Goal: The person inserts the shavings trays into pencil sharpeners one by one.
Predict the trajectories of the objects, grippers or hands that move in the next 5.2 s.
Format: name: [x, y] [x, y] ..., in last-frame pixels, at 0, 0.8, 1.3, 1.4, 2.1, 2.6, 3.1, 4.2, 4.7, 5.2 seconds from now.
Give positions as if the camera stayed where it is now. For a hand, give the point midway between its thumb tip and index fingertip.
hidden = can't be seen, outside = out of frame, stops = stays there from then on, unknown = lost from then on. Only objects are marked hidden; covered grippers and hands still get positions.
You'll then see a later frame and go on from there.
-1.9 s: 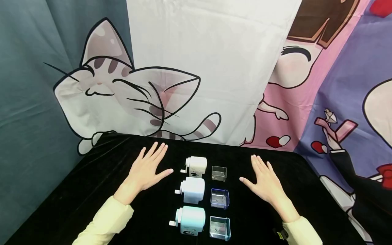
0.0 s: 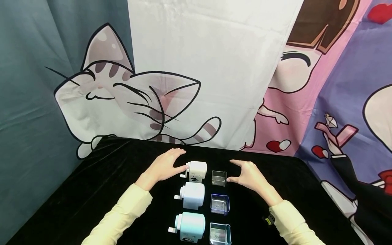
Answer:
left hand: [185, 160] [190, 163] [193, 164] [194, 164] [200, 167] stops
right hand: [229, 171] [225, 176] [223, 179] [223, 178] [224, 180] [223, 180] [222, 181] [221, 180] [217, 180] [215, 179]

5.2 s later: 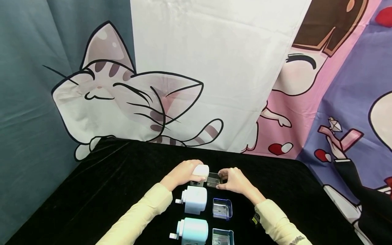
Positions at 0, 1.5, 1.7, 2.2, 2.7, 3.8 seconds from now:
right hand: [217, 183] [212, 182] [212, 182] [210, 182] [209, 182] [207, 181]

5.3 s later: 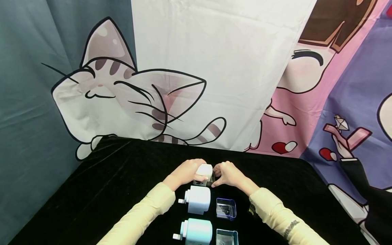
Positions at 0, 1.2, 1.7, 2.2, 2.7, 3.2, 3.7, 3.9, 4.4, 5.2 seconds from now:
left hand: [206, 173] [206, 173] [206, 173] [207, 173] [207, 173] [207, 174] [206, 170] [204, 167] [198, 164] [197, 175]
right hand: [212, 180] [209, 181] [209, 181] [208, 181] [208, 180] [207, 181] [209, 179] [210, 176] [218, 172] [224, 180]

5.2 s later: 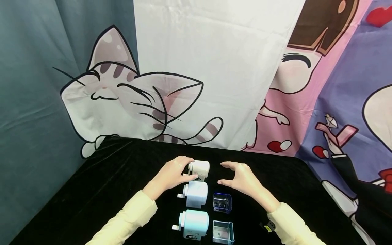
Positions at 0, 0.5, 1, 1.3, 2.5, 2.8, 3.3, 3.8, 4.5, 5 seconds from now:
clear dark blue shavings tray: [223, 202] [223, 202] [223, 202] [223, 202] [223, 202] [223, 202] [223, 202] [223, 202] [220, 200] [216, 198]
left hand: [195, 169] [196, 175] [199, 183] [199, 187] [204, 193] stops
right hand: [219, 175] [222, 181] [223, 189] [224, 194] [225, 205] [224, 205] [223, 205] [224, 205] [220, 203] [216, 201]

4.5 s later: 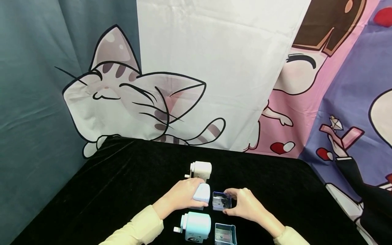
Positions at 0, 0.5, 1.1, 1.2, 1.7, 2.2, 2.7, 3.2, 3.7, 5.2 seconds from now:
clear dark blue shavings tray: [222, 201] [217, 200] [214, 200] [214, 200] [212, 201] stops
right hand: [223, 205] [218, 203] [214, 203] [214, 202] [211, 203] stops

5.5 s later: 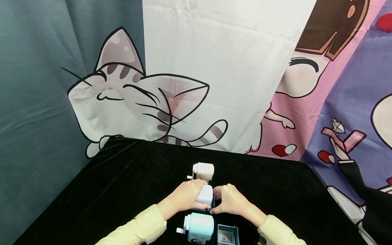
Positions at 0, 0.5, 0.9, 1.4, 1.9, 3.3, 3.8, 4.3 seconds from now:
left hand: [207, 197] [207, 197] [208, 197] [207, 197] [208, 197] [211, 192] [213, 193] [214, 200]
right hand: [211, 205] [208, 206] [208, 206] [208, 206] [208, 206] [212, 201] [217, 198] [221, 201]

